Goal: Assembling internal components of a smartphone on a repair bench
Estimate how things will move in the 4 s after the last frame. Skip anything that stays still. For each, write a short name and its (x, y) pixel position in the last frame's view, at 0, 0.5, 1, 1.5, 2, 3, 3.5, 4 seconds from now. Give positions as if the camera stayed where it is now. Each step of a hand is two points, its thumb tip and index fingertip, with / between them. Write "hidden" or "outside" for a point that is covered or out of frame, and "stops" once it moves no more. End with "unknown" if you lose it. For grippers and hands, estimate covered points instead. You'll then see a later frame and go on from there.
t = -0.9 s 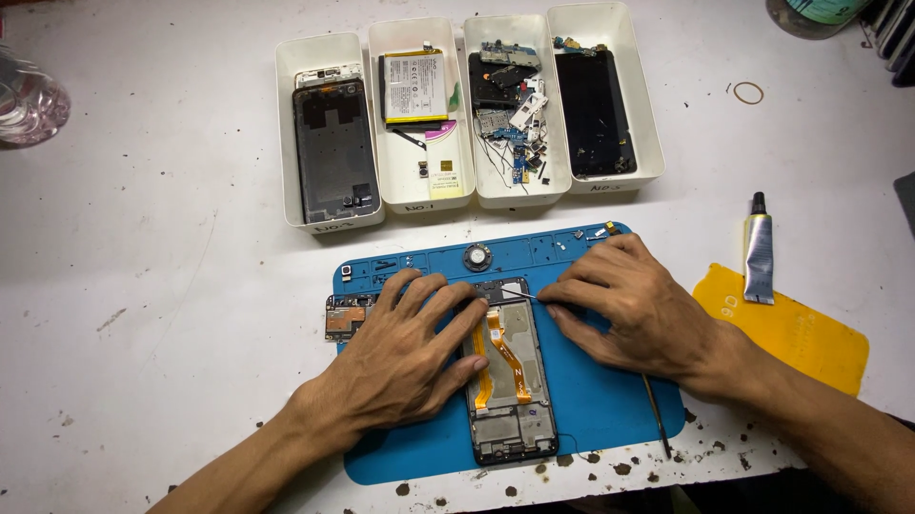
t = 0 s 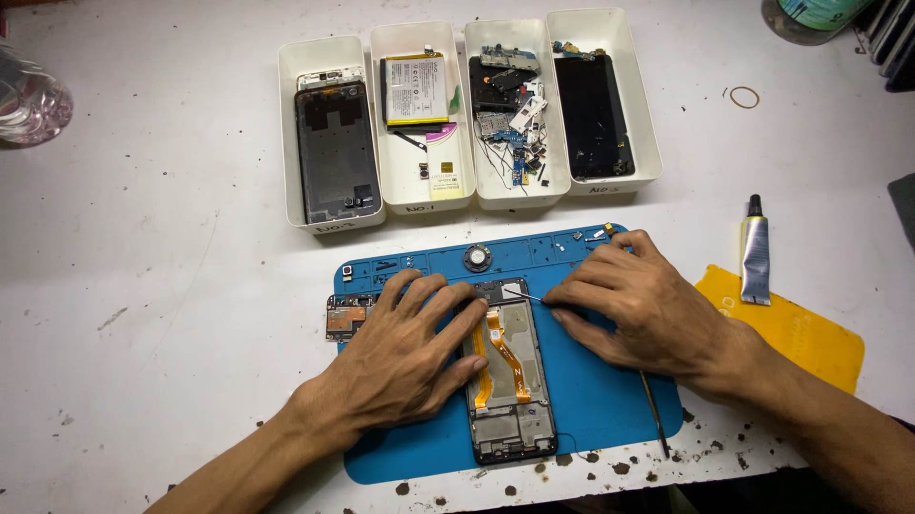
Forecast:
thin metal pin tool: (525, 296) (519, 294) (526, 295) (526, 296) (522, 295) (526, 292) (529, 288) (533, 278)
right hand: (554, 315)/(546, 300) (545, 303)/(540, 295) (554, 309)/(548, 296) (555, 306)/(546, 291) (552, 306)/(536, 280) (556, 299)/(542, 282) (557, 293)/(545, 275) (563, 294)/(551, 272)

